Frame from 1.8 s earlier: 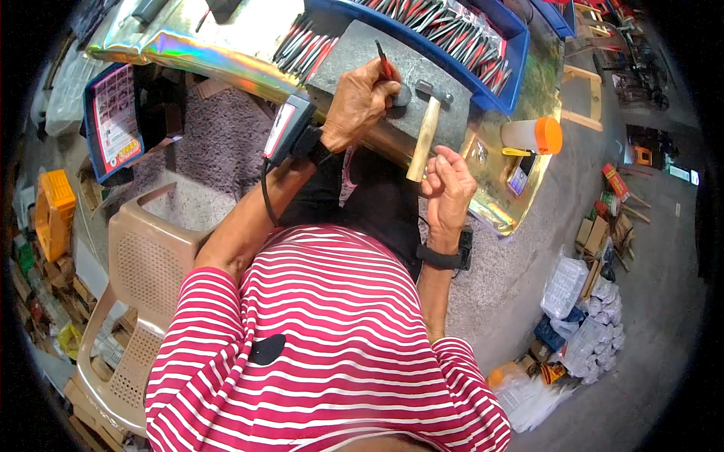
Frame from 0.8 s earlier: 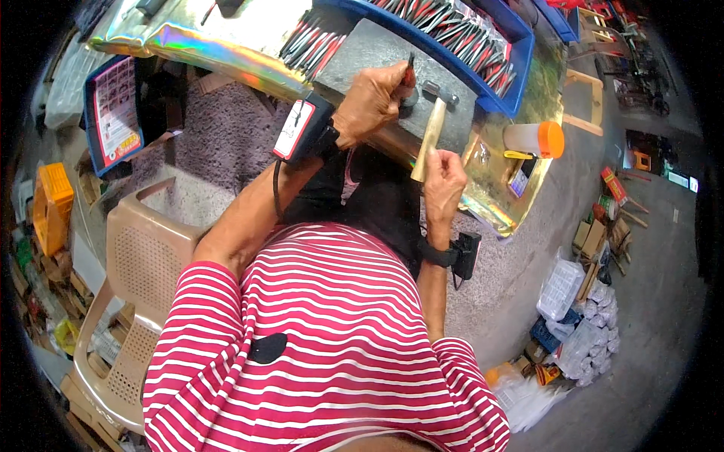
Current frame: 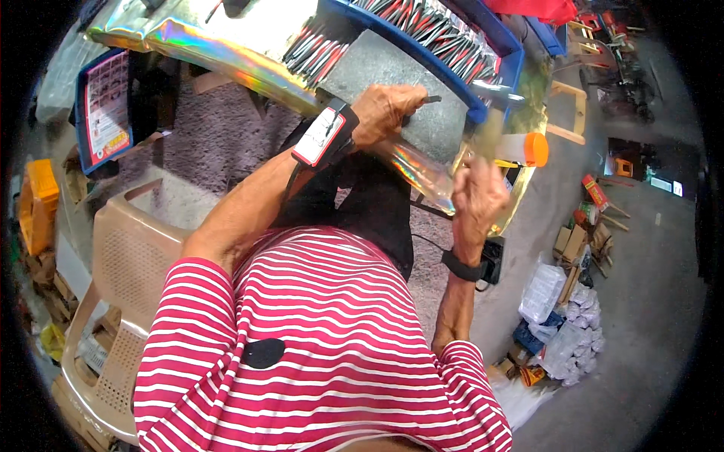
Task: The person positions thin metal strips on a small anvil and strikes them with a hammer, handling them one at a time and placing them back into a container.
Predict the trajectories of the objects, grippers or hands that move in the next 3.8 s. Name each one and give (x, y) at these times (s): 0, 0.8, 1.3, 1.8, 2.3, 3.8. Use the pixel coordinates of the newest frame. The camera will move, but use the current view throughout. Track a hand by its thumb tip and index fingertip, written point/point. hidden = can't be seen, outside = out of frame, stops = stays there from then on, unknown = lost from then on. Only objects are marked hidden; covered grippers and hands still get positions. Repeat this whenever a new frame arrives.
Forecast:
wooden-handled hammer: (488, 138) (600, 178) (606, 193) (464, 150) (432, 145) (435, 140)
red and black metal strip: (416, 103) (420, 101) (424, 105) (423, 106) (379, 2) hidden
left hand: (411, 114)/(415, 103) (414, 107)/(416, 102) (419, 111)/(419, 105) (410, 113)/(419, 105) (385, 21)/(383, 13) (361, 66)/(368, 60)
right hand: (471, 161)/(463, 166) (550, 200)/(551, 194) (550, 203)/(549, 196) (457, 164)/(446, 182) (429, 158)/(413, 167) (402, 116)/(422, 99)

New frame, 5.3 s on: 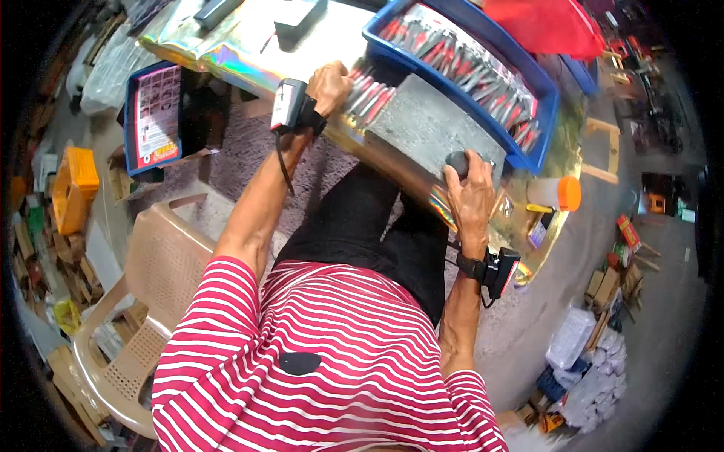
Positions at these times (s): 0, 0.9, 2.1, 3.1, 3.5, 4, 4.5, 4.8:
red and black metal strip: hidden (327, 65) (363, 103) (434, 146) (453, 153) (436, 151) (428, 146) (434, 147)
left hand: (349, 77)/(341, 72) (332, 68)/(329, 63) (369, 110)/(370, 108) (444, 166)/(446, 153) (465, 174)/(468, 166) (449, 160)/(452, 165) (443, 158)/(444, 159) (451, 166)/(447, 162)
right hand: (451, 168)/(470, 150) (501, 210)/(502, 206) (500, 203)/(503, 208) (507, 206)/(508, 209) (501, 200)/(503, 201) (458, 189)/(465, 194) (449, 189)/(457, 193) (453, 193)/(457, 194)

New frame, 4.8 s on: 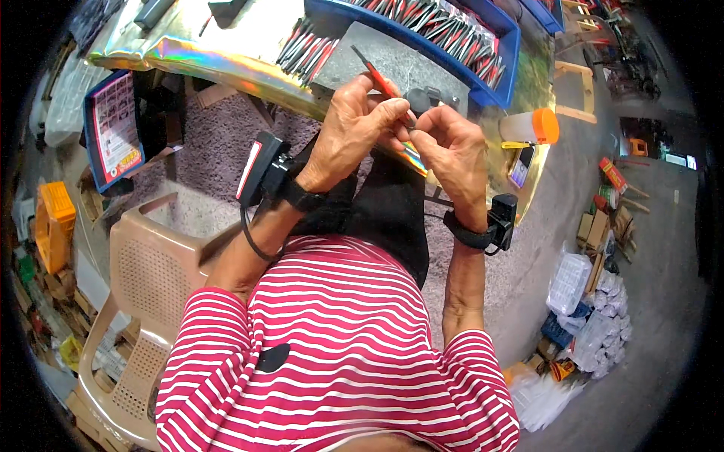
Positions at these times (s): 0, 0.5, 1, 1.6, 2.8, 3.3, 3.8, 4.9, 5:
wooden-handled hammer: (440, 104) (440, 104) (440, 104) (440, 104) (440, 104) (440, 104) (440, 104) (455, 129) (478, 120)
red and black metal strip: (384, 85) (380, 91) (382, 90) (386, 106) (415, 73) (412, 70) (410, 74) (426, 94) (427, 93)
left hand: (405, 101)/(401, 100) (398, 102)/(397, 102) (400, 107)/(397, 104) (403, 117)/(404, 116) (418, 89)/(417, 91) (417, 89)/(417, 88) (416, 88)/(416, 90) (419, 101)/(423, 94) (419, 101)/(422, 94)
right hand: (415, 133)/(419, 134) (416, 136)/(417, 137) (413, 136)/(416, 136) (420, 141)/(428, 141) (465, 160)/(467, 158) (462, 157)/(463, 155) (456, 157)/(457, 155) (451, 145)/(441, 150) (470, 141)/(460, 151)

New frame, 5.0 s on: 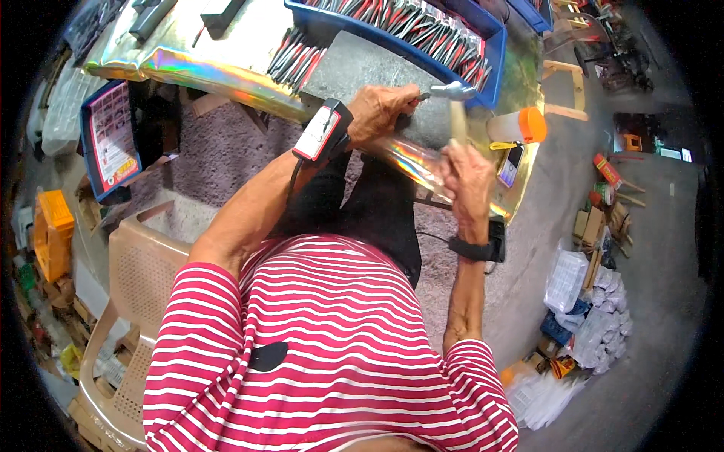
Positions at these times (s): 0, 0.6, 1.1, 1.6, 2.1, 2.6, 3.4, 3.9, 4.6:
wooden-handled hammer: (457, 122) (486, 114) (480, 118) (429, 128) (421, 125) (424, 133) (443, 130) stops
red and black metal strip: (412, 98) (413, 98) (411, 100) (408, 80) outside hidden hidden hidden hidden
red and black metal strip: hidden hidden hidden hidden hidden hidden hidden (269, 44) (291, 45)
left hand: (404, 106)/(407, 99) (408, 107)/(416, 100) (407, 109)/(411, 100) (407, 91)/(411, 82) outside (281, 18)/(282, 17) (266, 58)/(262, 54) (259, 57)/(257, 50) (285, 59)/(294, 39)
right hand: (454, 143)/(445, 154) (487, 149)/(497, 147) (478, 145)/(485, 143) (429, 148)/(418, 159) (421, 151)/(411, 162) (436, 152)/(414, 162) (440, 174)/(431, 179) (463, 162)/(461, 161) (460, 156)/(464, 155)

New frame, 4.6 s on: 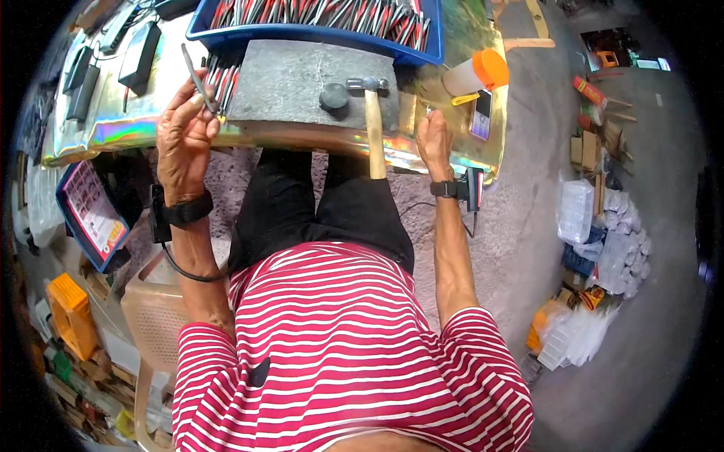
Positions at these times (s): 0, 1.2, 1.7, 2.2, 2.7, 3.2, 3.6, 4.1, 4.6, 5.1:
red and black metal strip: (199, 81) (295, 99) (303, 109) (308, 113) (312, 114) (298, 109) (292, 105) (310, 91) (310, 75) (316, 74)
left hand: (196, 100)/(202, 72) (307, 114)/(305, 93) (312, 115)/(311, 98) (313, 120)/(313, 99) (318, 121)/(315, 104) (323, 121)/(313, 103) (329, 119)/(331, 110) (328, 101)/(331, 98) (329, 87)/(328, 84) (332, 86)/(331, 85)
right hand: (425, 120)/(429, 118) (426, 116)/(427, 110) (357, 120)/(353, 120) (354, 123)/(355, 117) (367, 118)/(363, 119) (361, 124)/(366, 124) (352, 124)/(356, 124) (351, 122)/(344, 112) (360, 129)/(355, 112) (408, 151)/(406, 140)

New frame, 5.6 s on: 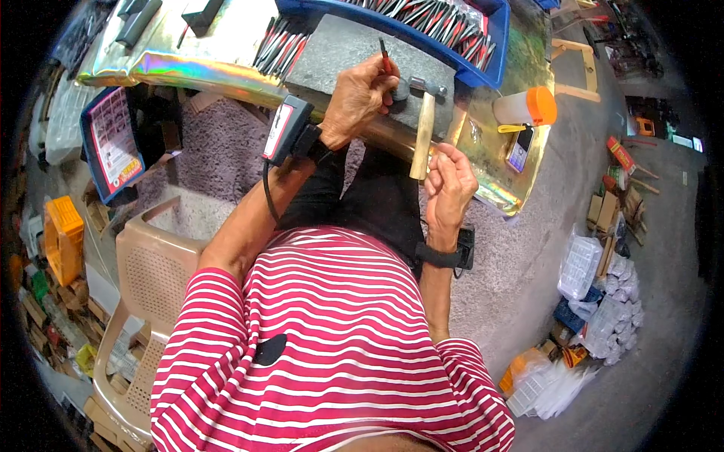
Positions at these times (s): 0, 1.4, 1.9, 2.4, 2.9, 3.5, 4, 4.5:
wooden-handled hammer: (424, 125) (564, 107) (551, 106) (490, 105) (435, 115) (429, 126) (435, 126) (412, 118)
red and black metal strip: (386, 63) (409, 84) (411, 81) (414, 81) (355, 51) outside outside hidden
left hand: (396, 78)/(397, 78) (400, 92)/(405, 84) (404, 94)/(409, 84) (403, 91)/(410, 83) (374, 53)/(377, 61) outside outside outside
right hand: (445, 155)/(443, 146) (536, 157)/(540, 148) (526, 144)/(530, 141) (480, 125)/(480, 126) (432, 128)/(419, 139) (434, 140)/(415, 153) (449, 154)/(440, 154) (410, 148)/(404, 152)

